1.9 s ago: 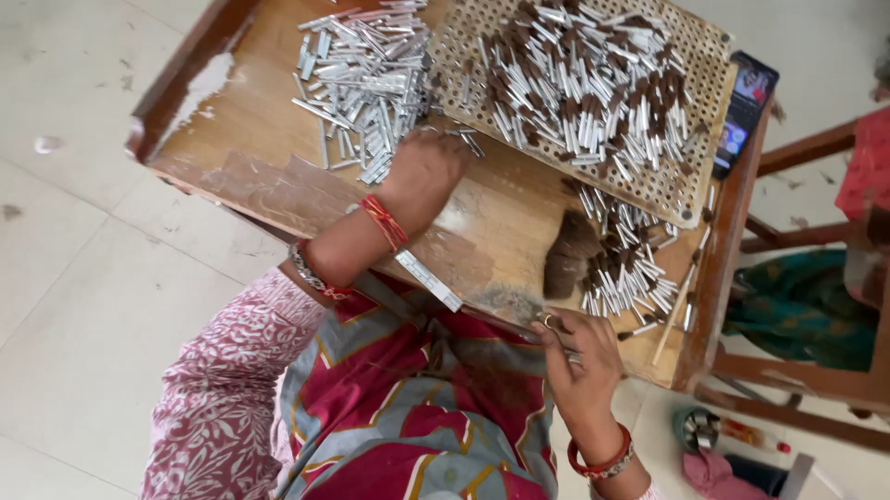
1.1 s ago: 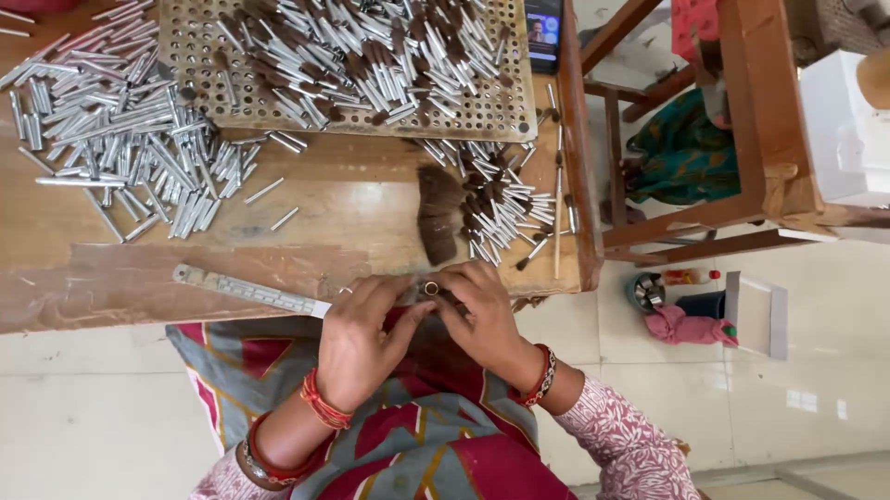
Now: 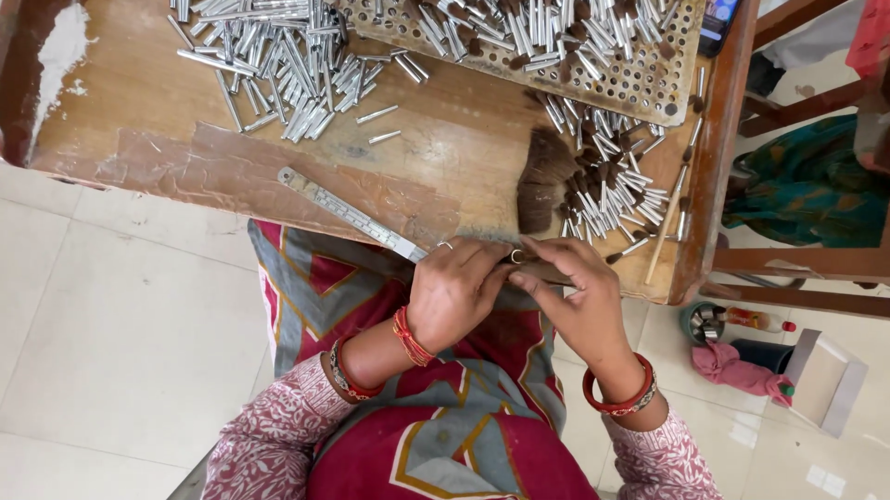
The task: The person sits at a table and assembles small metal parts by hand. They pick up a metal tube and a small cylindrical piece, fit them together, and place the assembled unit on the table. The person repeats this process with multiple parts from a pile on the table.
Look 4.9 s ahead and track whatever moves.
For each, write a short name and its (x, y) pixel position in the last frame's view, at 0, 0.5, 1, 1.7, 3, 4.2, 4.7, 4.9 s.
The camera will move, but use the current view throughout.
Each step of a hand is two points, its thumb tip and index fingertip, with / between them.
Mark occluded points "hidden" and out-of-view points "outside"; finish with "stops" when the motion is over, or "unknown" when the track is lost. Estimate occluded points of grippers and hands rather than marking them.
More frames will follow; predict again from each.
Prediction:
small tuft of brown bristles: hidden hidden (528, 290) (523, 292) hidden (528, 313) hidden hidden
left hand: (503, 269)/(505, 250) (506, 273)/(506, 257) (508, 294)/(523, 295) (498, 290)/(503, 294) (383, 127)/(379, 128) (503, 292)/(505, 290) (502, 282)/(499, 276) (503, 281)/(500, 276)
right hand: (521, 279)/(530, 241) (520, 263)/(517, 247) (541, 287)/(539, 274) (555, 298)/(552, 286) (528, 308)/(523, 291) (534, 311)/(539, 300) (525, 305)/(528, 288) (530, 307)/(532, 284)

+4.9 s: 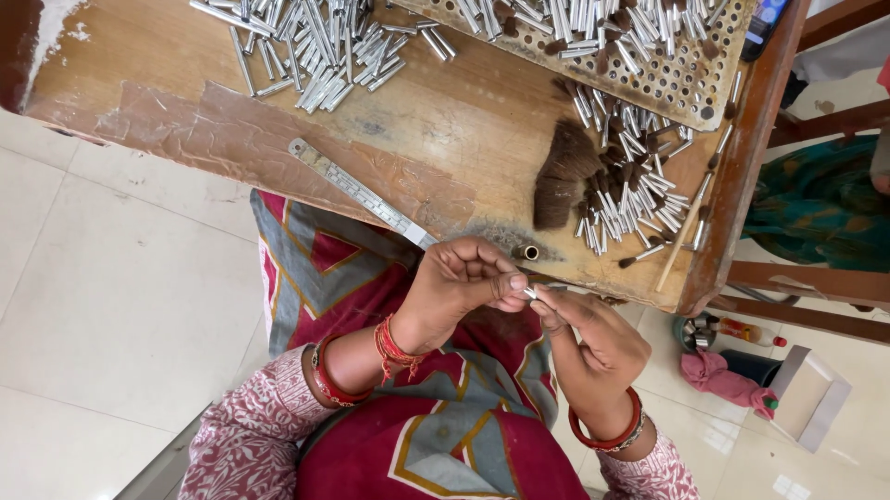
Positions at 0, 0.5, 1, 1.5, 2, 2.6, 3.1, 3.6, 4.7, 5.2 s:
silver metal tube: (528, 292) (530, 297) (526, 292) (533, 302) (528, 294) (502, 266) (489, 235) (491, 227) (525, 267) (529, 294)
thin wooden stick: (680, 237) (680, 237) (680, 237) (680, 237) (680, 237) (680, 237) (720, 222) (540, 278) (695, 229) (695, 229)
left hand: (515, 278)/(511, 272) (515, 286)/(515, 280) (512, 287)/(511, 273) (513, 291)/(515, 284) (505, 287)/(506, 279) (495, 268)/(497, 257) (482, 237)/(486, 229) (481, 230)/(483, 219) (515, 281)/(520, 264) (524, 303)/(523, 291)
right hand: (541, 307)/(546, 284) (541, 313)/(545, 287) (542, 319)/(555, 288) (542, 318)/(549, 292) (515, 329)/(539, 288) (626, 257)/(643, 241) (703, 238)/(758, 206) (557, 311)/(554, 281) (585, 272)/(591, 258) (538, 298)/(539, 285)

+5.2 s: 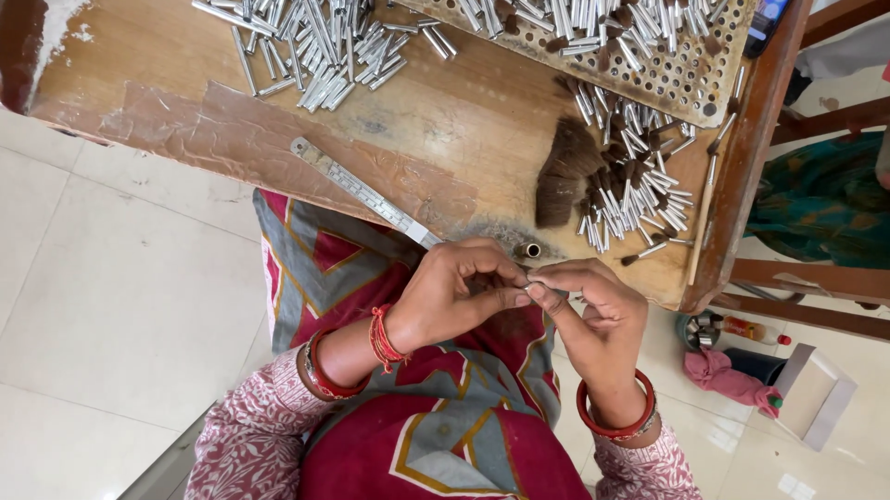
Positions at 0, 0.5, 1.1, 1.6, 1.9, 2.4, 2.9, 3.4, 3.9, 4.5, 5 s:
small tuft of brown bristles: hidden hidden hidden (452, 253) (444, 248) (446, 246) (472, 277) hidden hidden (450, 267) (439, 251)
silver metal tube: (528, 287) (530, 287) (517, 278) (465, 265) (455, 259) (457, 257) (463, 271) (480, 292) (481, 295) (463, 282) (453, 260)
left hand: (524, 297)/(523, 285) (524, 300)/(526, 285) (496, 311)/(499, 285) (409, 255)/(410, 230) (403, 250)/(408, 223) (418, 257)/(414, 227) (458, 283)/(462, 266) (476, 306)/(477, 296) (477, 307)/(476, 298) (456, 286)/(459, 277) (407, 225)/(406, 203)
right hand: (537, 292)/(539, 279) (547, 286)/(550, 278) (520, 293)/(521, 284) (471, 276)/(470, 257) (461, 269)/(460, 250) (464, 270)/(463, 252) (485, 291)/(488, 277) (489, 285)/(488, 279) (492, 286)/(489, 279) (463, 298)/(468, 282) (464, 275)/(459, 256)

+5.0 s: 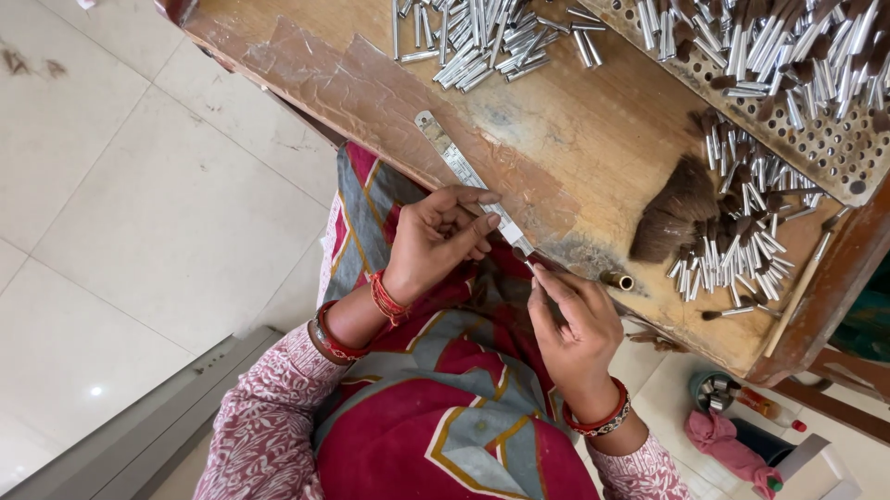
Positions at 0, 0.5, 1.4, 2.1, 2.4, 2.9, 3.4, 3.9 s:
flat stack of brown bristles: (673, 208) (673, 208) (673, 208) (678, 219) (685, 234) (680, 235) (680, 232) (675, 256)
left hand: (493, 221)/(496, 199) (496, 222)/(497, 198) (721, 213)/(735, 192) (688, 187)/(703, 180) (676, 196)/(689, 191) (686, 226)/(672, 169) (694, 200)/(672, 152) (732, 205)/(704, 184)
right hand: (536, 286)/(541, 266) (539, 284)/(541, 265) (614, 293)/(644, 262) (727, 301)/(766, 275) (750, 308)/(754, 245) (762, 298)/(740, 211) (763, 274)/(737, 191) (749, 340)/(735, 231)

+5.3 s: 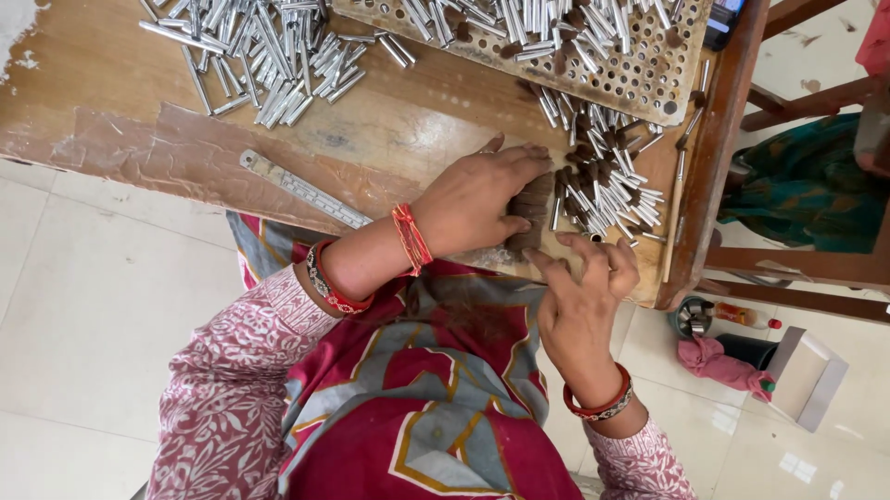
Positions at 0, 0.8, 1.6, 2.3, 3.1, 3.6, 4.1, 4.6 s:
flat stack of brown bristles: (533, 208) (541, 204) (536, 186) (536, 185) (547, 183) (539, 181) stops
small tuft of brown bristles: hidden hidden (520, 261) (520, 255) (531, 259) (522, 265) (515, 286) (522, 285)
left hand: (521, 229)/(544, 165) (527, 236)/(556, 144) (529, 221)/(543, 137) (506, 248)/(509, 218) (531, 232)/(578, 155) (522, 236)/(529, 180) (500, 293)/(503, 283) (501, 282)/(498, 274)
right hand: (565, 285)/(529, 255) (535, 265)/(533, 257) (530, 275)/(528, 256) (522, 272)/(524, 255) (532, 271)/(533, 259) (531, 282)/(524, 262) (524, 298)/(525, 289) (526, 327)/(541, 322)

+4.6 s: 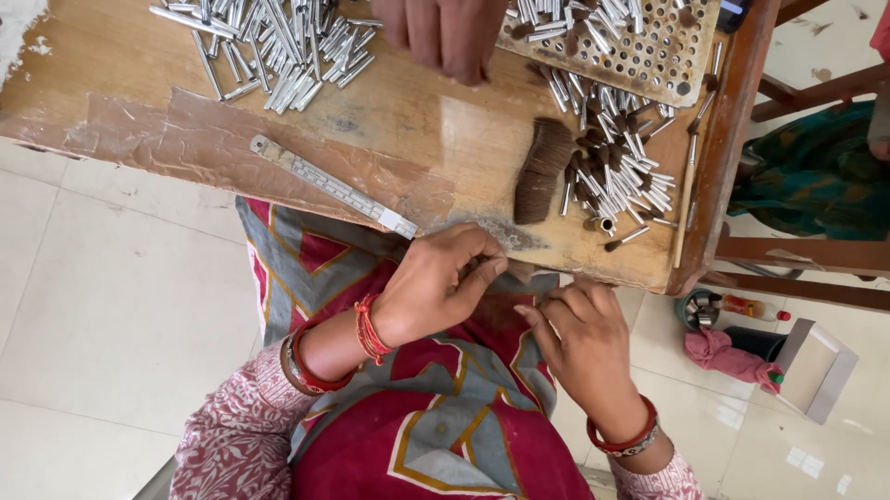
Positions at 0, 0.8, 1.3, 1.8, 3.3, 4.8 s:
small brass cylindrical cup: (604, 225) (604, 225) (604, 225) (595, 241) (506, 272) (560, 252)
small tuft of brown bristles: (519, 269) (531, 275) (598, 269) (595, 264) hidden hidden
left hand: (497, 266)/(494, 258) (519, 294)/(517, 298) (569, 248)/(575, 197) (561, 254)/(587, 219) (497, 280)/(505, 259) (426, 153)/(435, 129)
right hand: (525, 312)/(541, 307) (530, 299)/(535, 288) (608, 276)/(614, 268) (615, 267)/(610, 258) (517, 287)/(525, 261) (565, 279)/(594, 255)

